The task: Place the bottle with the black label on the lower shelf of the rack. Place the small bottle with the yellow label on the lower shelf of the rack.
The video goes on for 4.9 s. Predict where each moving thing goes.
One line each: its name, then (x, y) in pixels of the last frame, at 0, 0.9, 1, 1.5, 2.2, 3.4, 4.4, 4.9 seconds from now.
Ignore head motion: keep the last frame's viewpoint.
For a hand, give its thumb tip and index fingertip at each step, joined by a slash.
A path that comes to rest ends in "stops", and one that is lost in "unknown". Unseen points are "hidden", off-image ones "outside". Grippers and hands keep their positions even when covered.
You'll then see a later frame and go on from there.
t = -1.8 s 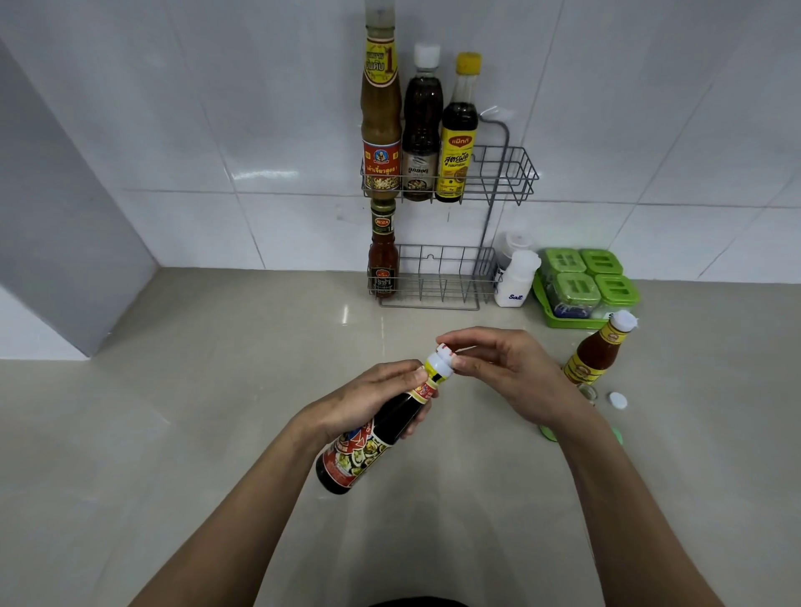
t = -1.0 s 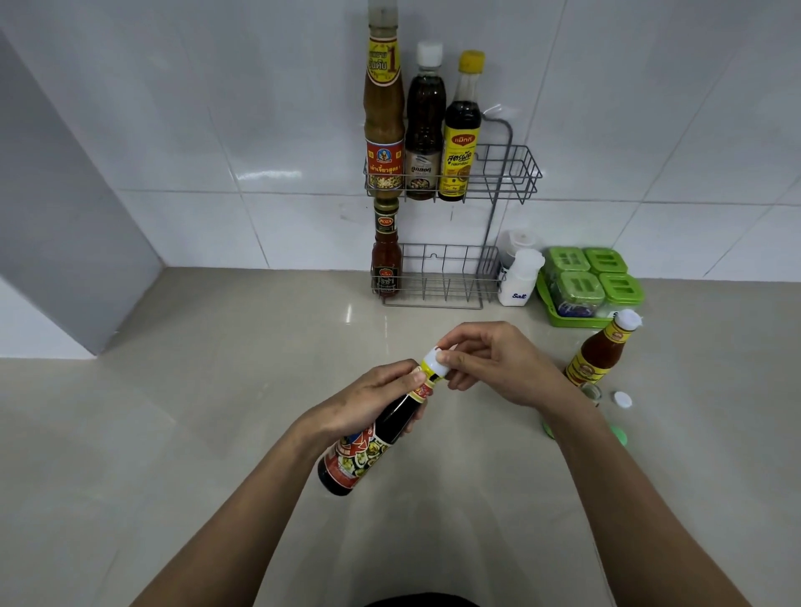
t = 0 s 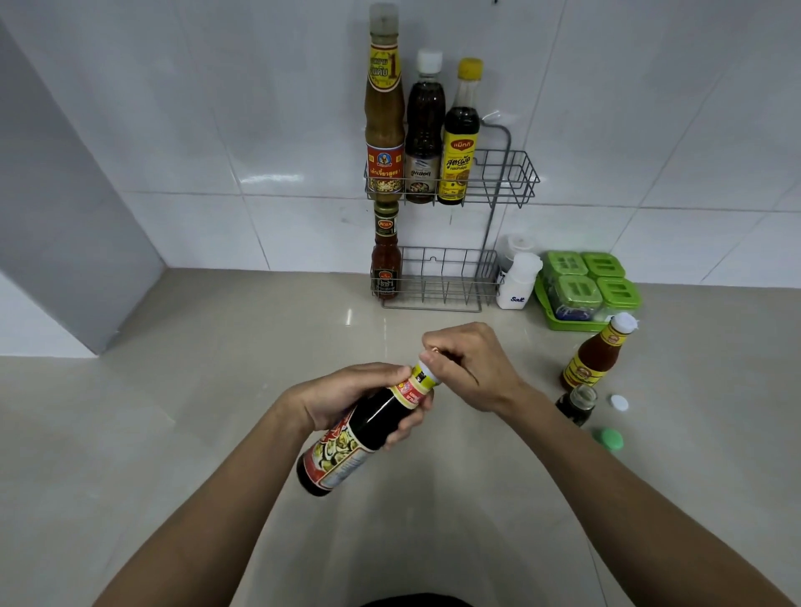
dark sauce bottle with colorful label: (369, 426) (375, 414) (375, 407) (385, 394) (411, 288) (414, 261) stops
white cap with red marks: (437, 349) (434, 343) (435, 337) (441, 289) (449, 228) (420, 221) stops
left hand: (424, 371)/(433, 406) (428, 354)/(434, 383) (428, 351)/(424, 374) (420, 347)/(423, 352) (415, 334)/(399, 297) (374, 321)/(375, 273) (431, 336)/(421, 295) (584, 337)/(575, 310)
right hand: (420, 339)/(449, 362) (432, 321)/(452, 355) (433, 318)/(453, 354) (419, 294)/(444, 327) (400, 302)/(409, 286) (412, 273)/(417, 240) (439, 258)/(445, 247) (665, 300)/(665, 295)

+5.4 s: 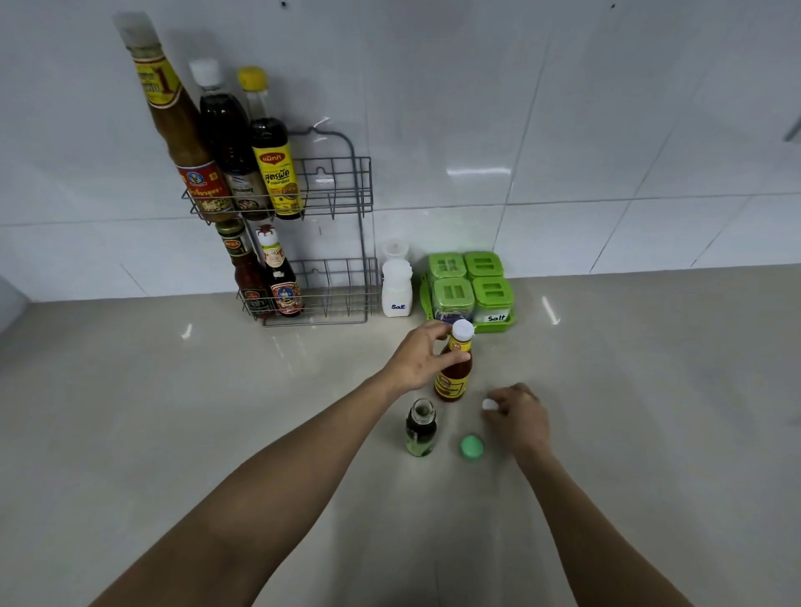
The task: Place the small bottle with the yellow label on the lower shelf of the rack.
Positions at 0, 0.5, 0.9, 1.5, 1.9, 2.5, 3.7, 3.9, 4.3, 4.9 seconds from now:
small red sauce bottle with yellow label: (456, 365) (419, 348) (350, 394) (237, 447) (225, 463) (214, 463) (186, 460) (187, 454) (185, 451) (221, 388)
small plain white cap: (489, 404) (469, 368) (381, 312) (274, 368) (258, 390) (249, 397) (234, 385) (239, 387) (235, 377) (247, 315)
left hand: (466, 357)/(461, 335) (423, 331)/(422, 312) (374, 345)/(379, 350) (277, 391)/(283, 404) (264, 413)/(270, 417) (254, 419)/(259, 420) (242, 405)/(252, 414) (249, 404)/(242, 416) (245, 404)/(249, 402) (244, 412)/(250, 390)
right hand: (486, 412)/(487, 402) (467, 363)/(467, 363) (390, 321)/(383, 309) (288, 380)/(274, 359) (260, 391)/(263, 383) (247, 395)/(270, 397) (250, 381)/(246, 381) (242, 372)/(262, 391) (230, 376)/(249, 380) (236, 355)/(251, 347)

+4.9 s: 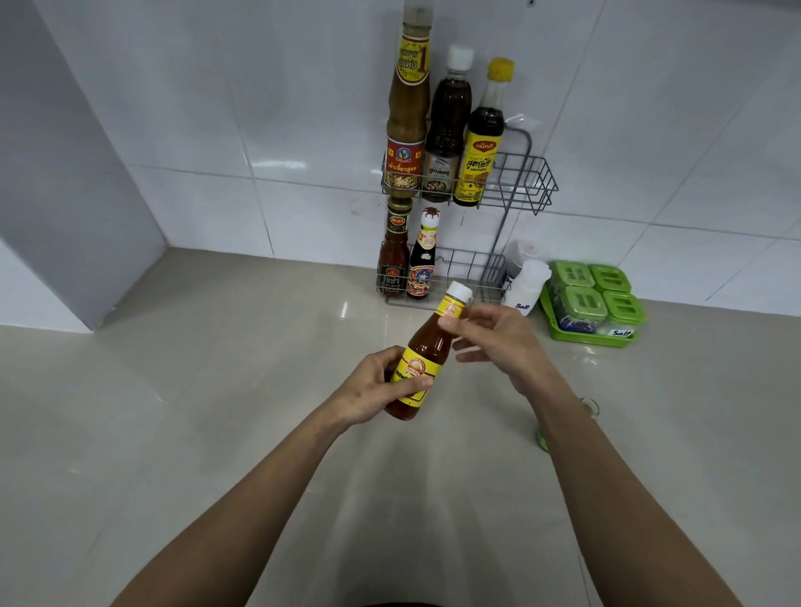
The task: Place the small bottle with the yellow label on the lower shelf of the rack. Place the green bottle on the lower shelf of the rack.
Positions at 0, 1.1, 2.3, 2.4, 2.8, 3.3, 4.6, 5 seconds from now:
small red sauce bottle with yellow label: (425, 354) (458, 254) (452, 261) stops
small dark bottle with green label: (547, 436) (547, 436) (547, 436) (547, 436) (564, 422) (533, 414) (483, 400) (465, 393)
green bottle cap: (607, 453) (607, 453) (607, 453) (607, 453) (603, 456) (581, 394) (525, 385) (506, 387)
small plain white cap: (459, 290) (476, 220) (461, 223) stops
left hand: (429, 380)/(425, 361) (393, 315)/(380, 266) (505, 400)/(495, 341) (537, 420)/(526, 359) (582, 450)/(565, 418) (559, 431)/(547, 416) (501, 412)/(491, 403) (481, 421)/(470, 385)
right hand: (440, 325)/(443, 321) (454, 256)/(465, 247) (598, 316)/(594, 303) (611, 360)/(611, 345) (599, 471)/(597, 445) (602, 412)/(574, 389) (540, 382)/(534, 381) (505, 363)/(515, 402)

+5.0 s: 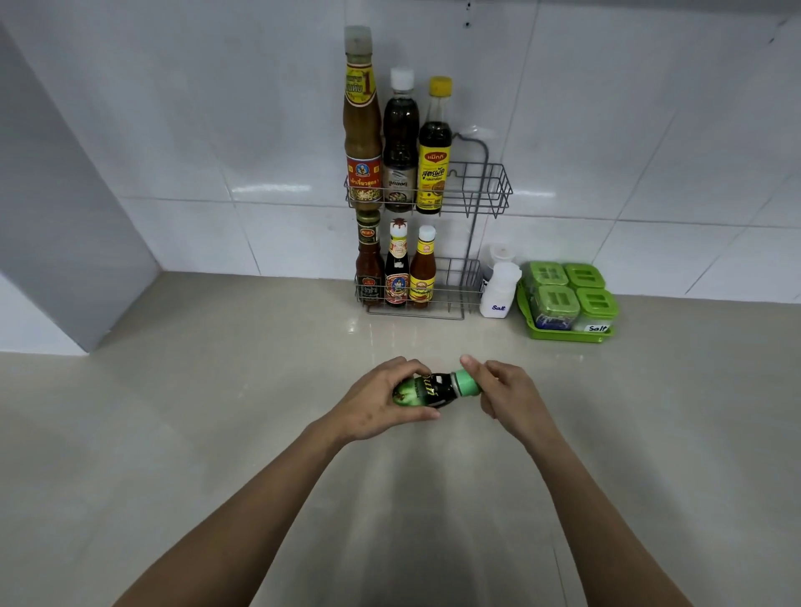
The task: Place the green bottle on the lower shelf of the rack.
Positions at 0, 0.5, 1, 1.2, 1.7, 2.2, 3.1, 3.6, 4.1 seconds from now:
small dark bottle with green label: (427, 390) (405, 385) (393, 402) (396, 386) (379, 396) (406, 368) (456, 267) (443, 283) (442, 282)
green bottle cap: (467, 383) (440, 373) (436, 362) (440, 359) (426, 356) (447, 307) (473, 248) (449, 259) (448, 258)
left hand: (441, 416)/(433, 382) (418, 407)/(412, 379) (401, 403)/(408, 415) (408, 402)/(401, 397) (387, 385)/(392, 417) (422, 386)/(402, 372) (380, 326)/(362, 280) (376, 327)/(361, 279) (365, 311)/(352, 271)
right hand: (463, 359)/(476, 396) (438, 377)/(435, 366) (418, 355)/(429, 365) (423, 350)/(437, 366) (412, 343)/(420, 359) (429, 323)/(437, 346) (464, 262)/(473, 244) (444, 273)/(450, 255) (440, 275)/(461, 251)

